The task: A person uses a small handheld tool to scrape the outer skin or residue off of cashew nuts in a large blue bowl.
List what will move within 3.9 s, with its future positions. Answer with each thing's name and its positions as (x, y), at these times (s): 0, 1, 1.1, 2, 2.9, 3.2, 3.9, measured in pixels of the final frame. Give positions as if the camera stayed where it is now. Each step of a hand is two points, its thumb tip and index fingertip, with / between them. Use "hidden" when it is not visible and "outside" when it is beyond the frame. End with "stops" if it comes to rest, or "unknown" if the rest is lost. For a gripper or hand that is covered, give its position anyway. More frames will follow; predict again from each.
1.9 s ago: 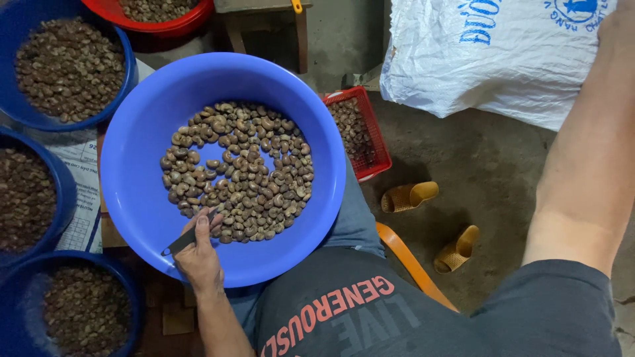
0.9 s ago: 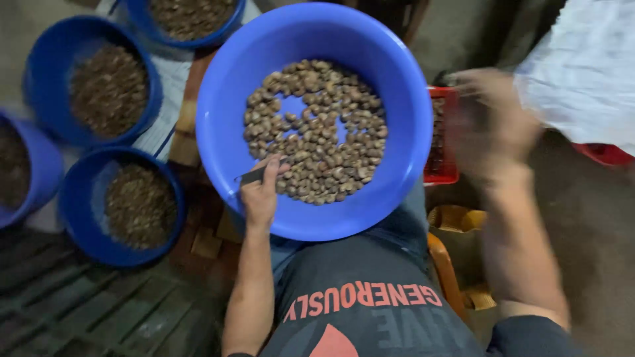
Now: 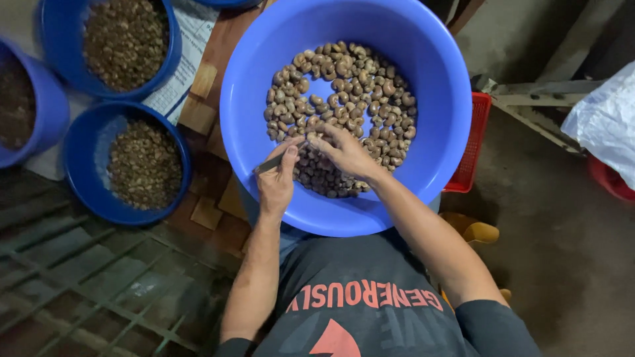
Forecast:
cashew nut: (309, 138) (307, 145) (307, 146) (311, 144) (312, 151) (368, 109) hidden
right hand: (314, 137)/(312, 132) (304, 146)/(297, 145) (305, 148)/(298, 143) (312, 151)/(304, 132) (313, 153)/(299, 136) (365, 116)/(365, 101) (499, 126)/(516, 122)

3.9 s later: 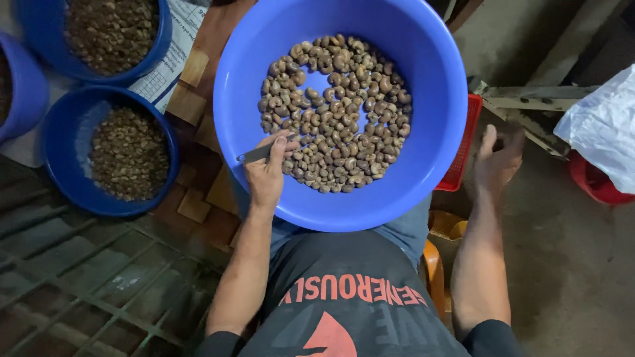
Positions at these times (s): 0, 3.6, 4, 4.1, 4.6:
small metal scraping knife: (263, 151) hidden hidden hidden (165, 209)
orange plastic chair: (435, 278) hidden hidden (434, 224) (446, 231)
right hand: (491, 127)/(506, 123) (443, 212)/(443, 216) (454, 212)/(455, 213) (450, 202)/(451, 203) (475, 174)/(468, 163)

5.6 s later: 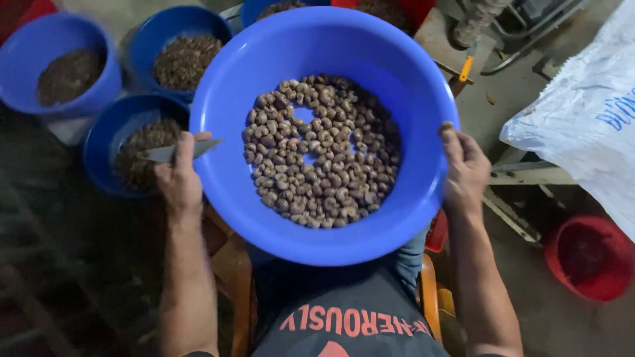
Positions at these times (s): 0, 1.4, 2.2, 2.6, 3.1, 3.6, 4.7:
small metal scraping knife: (179, 152) (167, 146) (155, 109) (296, 283) (303, 336) (292, 336) (278, 338)
large blue bowl of cashews: (324, 136) (296, 152) (313, 160) stops
cashew nut: (446, 127) (458, 104) (432, 96) (345, 238) (342, 285) (341, 298) (330, 297)
left hand: (185, 131)/(204, 135) (172, 131)/(186, 130) (174, 83)/(183, 66) (330, 270)/(336, 251) (332, 326)/(338, 303) (329, 327)/(336, 306) (318, 332)/(327, 313)
right hand: (446, 130)/(442, 131) (459, 110)/(453, 105) (428, 105)/(429, 91) (343, 248)/(336, 230) (343, 304)/(334, 265) (338, 317)/(329, 278) (339, 314)/(326, 274)

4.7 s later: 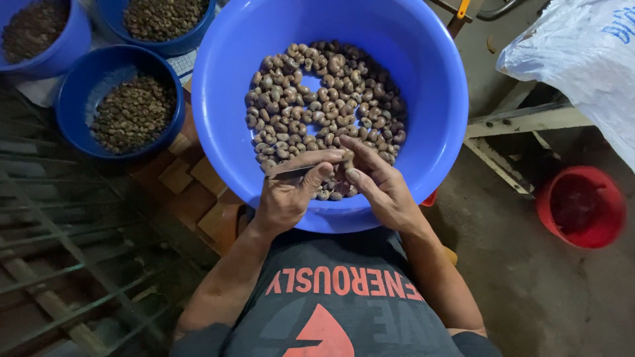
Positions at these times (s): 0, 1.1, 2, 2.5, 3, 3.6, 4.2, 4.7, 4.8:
small metal scraping knife: (301, 172) (299, 13) (299, 48) (292, 44) (297, 47) (291, 38) (281, 31) (260, 26) (265, 29)
cashew nut: (346, 156) (339, 46) (336, 48) (333, 45) (338, 51) hidden hidden hidden hidden
left hand: (336, 165)/(344, 153) (326, 4)/outside (326, 39)/(333, 27) (319, 36)/(328, 28) (324, 38)/(333, 37) (312, 31)/(324, 30) (297, 23)/(310, 16) (274, 14)/(292, 11) (281, 19)/(294, 10)
right hand: (354, 170)/(343, 135) (341, 45)/(332, 44) (340, 48)/(328, 36) (334, 55)/(336, 44) (336, 58)/(348, 51) (493, 125)/(488, 129) (435, 54)/(427, 41) (301, 108)/(293, 105) (307, 107)/(299, 103)

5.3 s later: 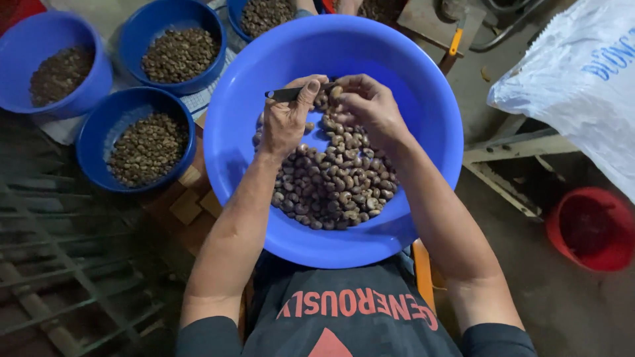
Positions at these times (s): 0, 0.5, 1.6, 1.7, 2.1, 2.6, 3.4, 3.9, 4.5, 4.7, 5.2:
small metal scraping knife: (296, 93) (307, 100) (302, 98) (297, 95) (301, 99) (297, 102) (296, 94) (288, 88) (291, 84) (283, 86) (289, 86)
left hand: (312, 81)/(322, 75) (335, 87)/(337, 83) (331, 88)/(334, 84) (325, 85)/(331, 83) (331, 89)/(333, 85) (328, 87)/(336, 80) (322, 88)/(330, 81) (310, 79)/(318, 76) (307, 77)/(318, 73) (299, 77)/(310, 74) (305, 80)/(316, 71)
right hand: (336, 97)/(336, 84) (331, 101)/(333, 80) (328, 106)/(335, 82) (326, 108)/(333, 84) (325, 106)/(330, 86) (337, 97)/(336, 81) (337, 104)/(334, 86) (485, 141)/(491, 140) (450, 92)/(444, 85) (330, 120)/(334, 105) (331, 96)/(334, 93)

